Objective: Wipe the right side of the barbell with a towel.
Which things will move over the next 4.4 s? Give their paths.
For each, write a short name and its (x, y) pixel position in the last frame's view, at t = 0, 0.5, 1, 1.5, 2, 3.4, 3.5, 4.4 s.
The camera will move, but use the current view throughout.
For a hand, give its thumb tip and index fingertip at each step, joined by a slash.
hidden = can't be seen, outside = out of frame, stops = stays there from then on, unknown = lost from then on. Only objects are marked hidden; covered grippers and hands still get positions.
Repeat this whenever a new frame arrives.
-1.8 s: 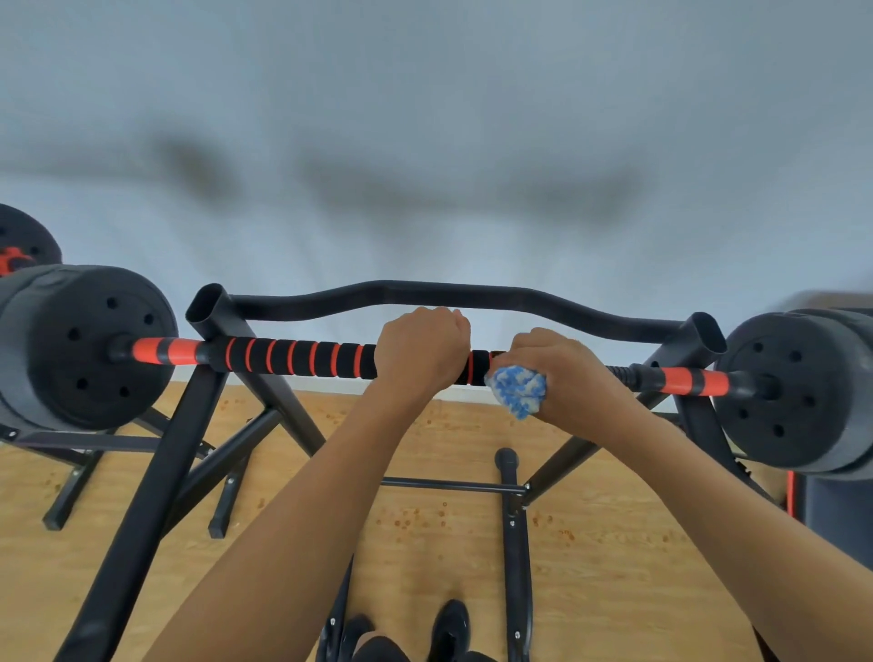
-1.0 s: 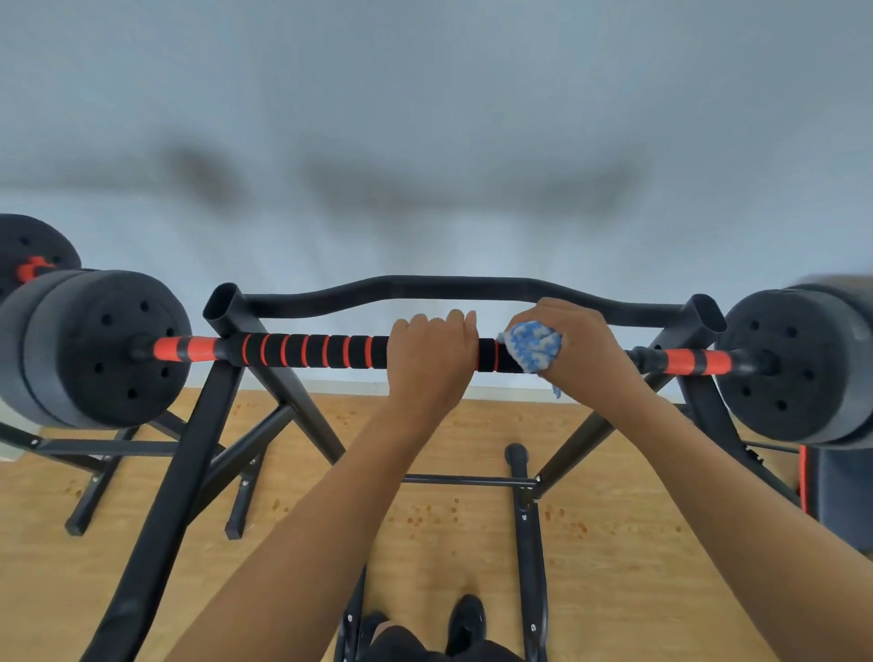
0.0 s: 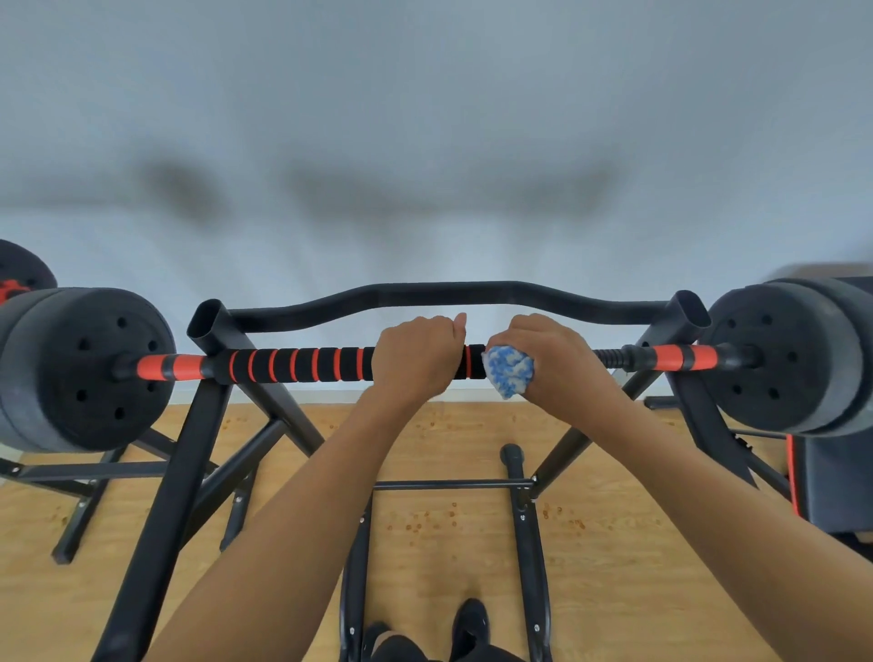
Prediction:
blue and white towel: (507, 370) (511, 360) (525, 360) (527, 355) (527, 373) (604, 335) (611, 332) (578, 361)
left hand: (448, 334)/(447, 316) (457, 329)/(443, 347) (464, 305)/(440, 347) (448, 338)/(445, 350) (470, 339)/(453, 358) unknown
right hand: (504, 381)/(495, 350) (503, 364)/(500, 342) (515, 358)/(513, 359) (515, 359)/(514, 353) (517, 379)/(514, 353) unknown

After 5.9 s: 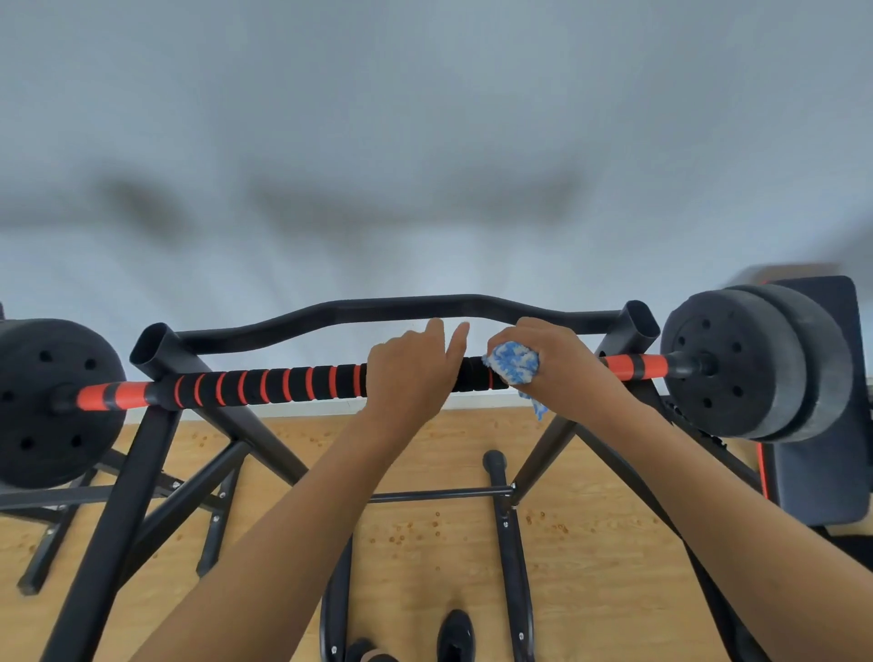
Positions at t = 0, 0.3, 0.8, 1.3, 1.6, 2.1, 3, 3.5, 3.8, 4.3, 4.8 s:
blue and white towel: (513, 363) (513, 370) (518, 369) (518, 375) (513, 378) (521, 443) (536, 372) (511, 374) (587, 382) (537, 420) (522, 378)
barbell with red-striped grip and gray plates: (401, 378) (396, 382) (391, 381) (394, 381) (401, 381) (414, 380) (412, 391) (422, 399) (426, 408) (428, 407) (426, 398)
left hand: (451, 334)/(436, 332) (450, 351)/(414, 384) (452, 343)/(431, 356) (451, 336)/(436, 371) (467, 356)/(449, 369) (476, 326)/(446, 374) (457, 377)/(471, 351) (473, 366)/(449, 393) (489, 386)/(456, 390) (500, 408)/(454, 393) (499, 384)/(459, 388)
right hand: (505, 372)/(490, 351) (500, 381)/(493, 355) (513, 383)/(493, 353) (511, 392)/(493, 355) (509, 393)/(492, 351) (520, 464)/(502, 416) (522, 378)/(510, 365) (521, 358)/(520, 368) (613, 340)/(593, 347) (533, 378)/(539, 392) (529, 378)/(519, 384)

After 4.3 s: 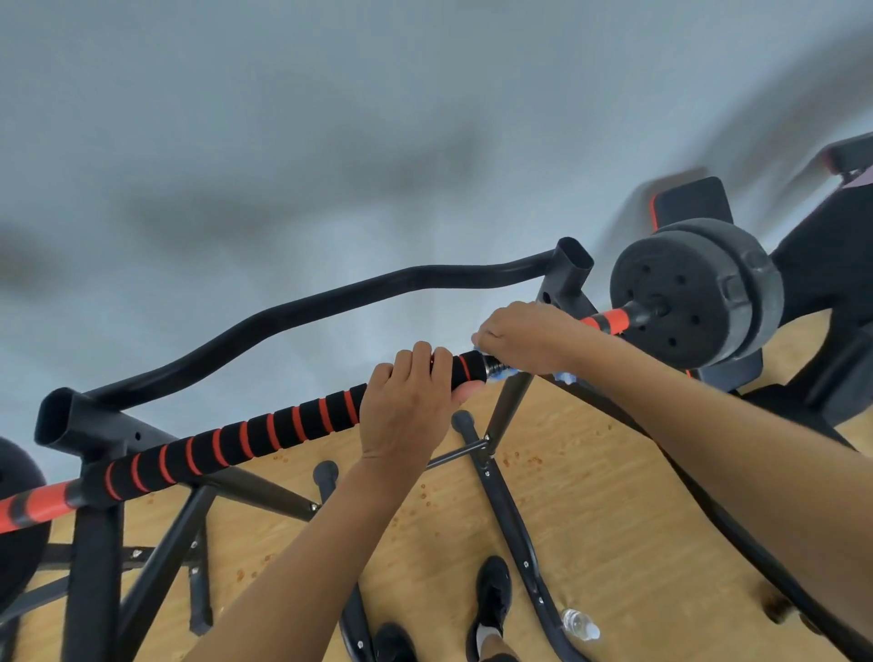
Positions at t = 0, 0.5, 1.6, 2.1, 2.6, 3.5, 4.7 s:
blue and white towel: (507, 371) (485, 336) (477, 320) (503, 316) (544, 306) (608, 301) (691, 285)
barbell with red-striped grip and gray plates: (402, 390) (398, 382) (382, 360) (389, 363) (420, 358) (451, 365) (440, 355)
left hand: (472, 371)/(423, 369) (466, 348)/(426, 363) (443, 309)/(432, 355) (431, 315)/(422, 350) (517, 325)/(491, 326) (521, 338)/(501, 328) (524, 321)/(499, 332)
right hand: (493, 334)/(502, 346) (493, 335)/(483, 343) (495, 327)/(471, 307) (522, 363)/(492, 314) (555, 313)/(536, 291) (544, 330)/(539, 308) (724, 243)/(694, 233)

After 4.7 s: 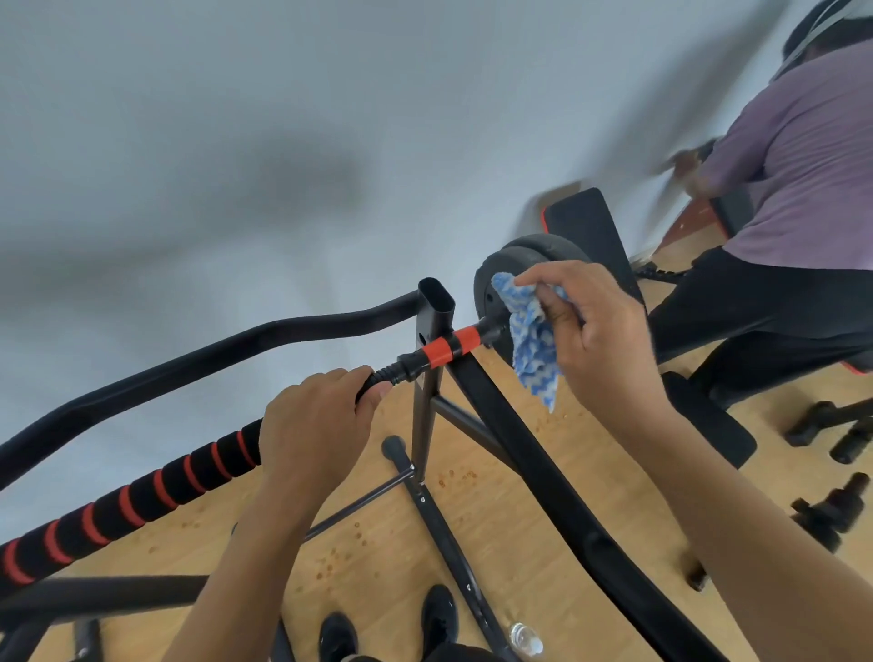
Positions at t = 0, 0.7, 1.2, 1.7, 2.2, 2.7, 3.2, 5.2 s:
blue and white towel: (532, 334) (425, 370) (432, 400) (481, 366) (468, 368) (433, 375) (435, 382) (467, 469)
barbell with red-striped grip and gray plates: (289, 431) (302, 443) (320, 464) (312, 471) (300, 445) (288, 431) (268, 458) (197, 487)
left hand: (382, 379)/(363, 390) (384, 406)/(367, 391) (384, 438)/(380, 410) (391, 437)/(382, 411) (386, 401)/(376, 392) (382, 378)/(373, 382) (387, 389)/(376, 428) (411, 476)/(410, 418)
right hand: (556, 290)/(528, 280) (437, 407)/(413, 370) (435, 416)/(419, 389) (475, 387)/(465, 354) (466, 373)/(452, 345) (452, 390)/(424, 345) (427, 399)/(402, 369) (470, 451)/(461, 406)

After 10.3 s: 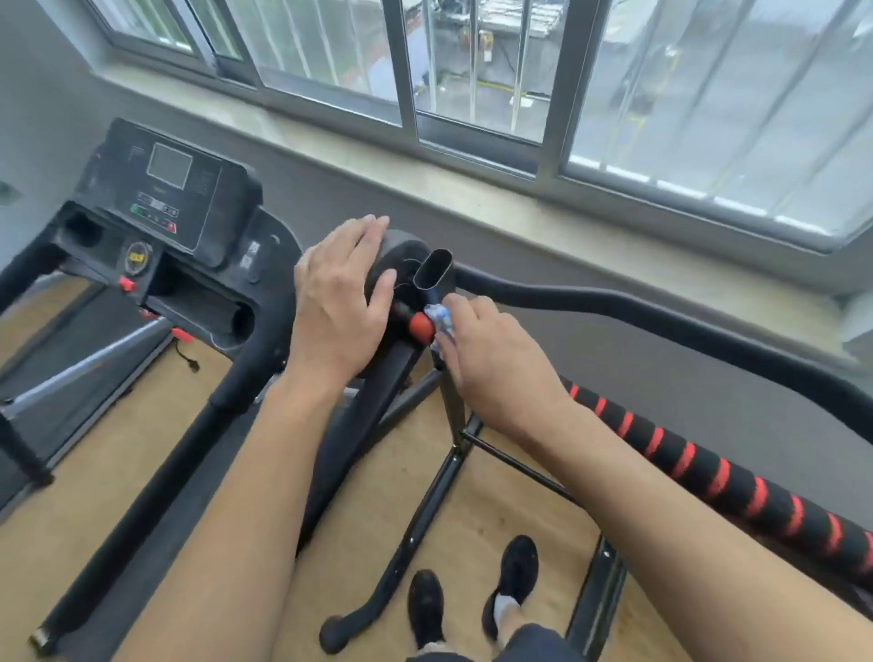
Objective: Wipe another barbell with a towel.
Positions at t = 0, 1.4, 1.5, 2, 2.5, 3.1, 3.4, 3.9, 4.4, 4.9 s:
blue and white towel: (439, 322) (366, 339) (383, 354) (393, 352) (389, 347) (425, 374) (442, 383) (394, 372) (375, 405) (362, 418)
barbell with red-striped grip and dark plates: (675, 456) (675, 456) (675, 456) (675, 456) (659, 496) (701, 506) (705, 509) (668, 529) (649, 547) (640, 559)
left hand: (384, 271)/(378, 221) (334, 322)/(341, 268) (339, 318)/(347, 267) (331, 338)/(337, 277) (344, 293)/(350, 257) (351, 344)/(386, 330) (353, 377)/(386, 325) (305, 418)/(349, 386) (302, 442)/(330, 387) (297, 443)/(321, 381)
right hand: (436, 333)/(445, 313) (377, 350)/(380, 322) (402, 378)/(386, 331) (407, 376)/(401, 347) (405, 368)/(404, 337) (430, 364)/(427, 359) (436, 356)/(438, 370) (392, 368)/(400, 350) (380, 410)/(378, 394) (368, 420)/(369, 401)

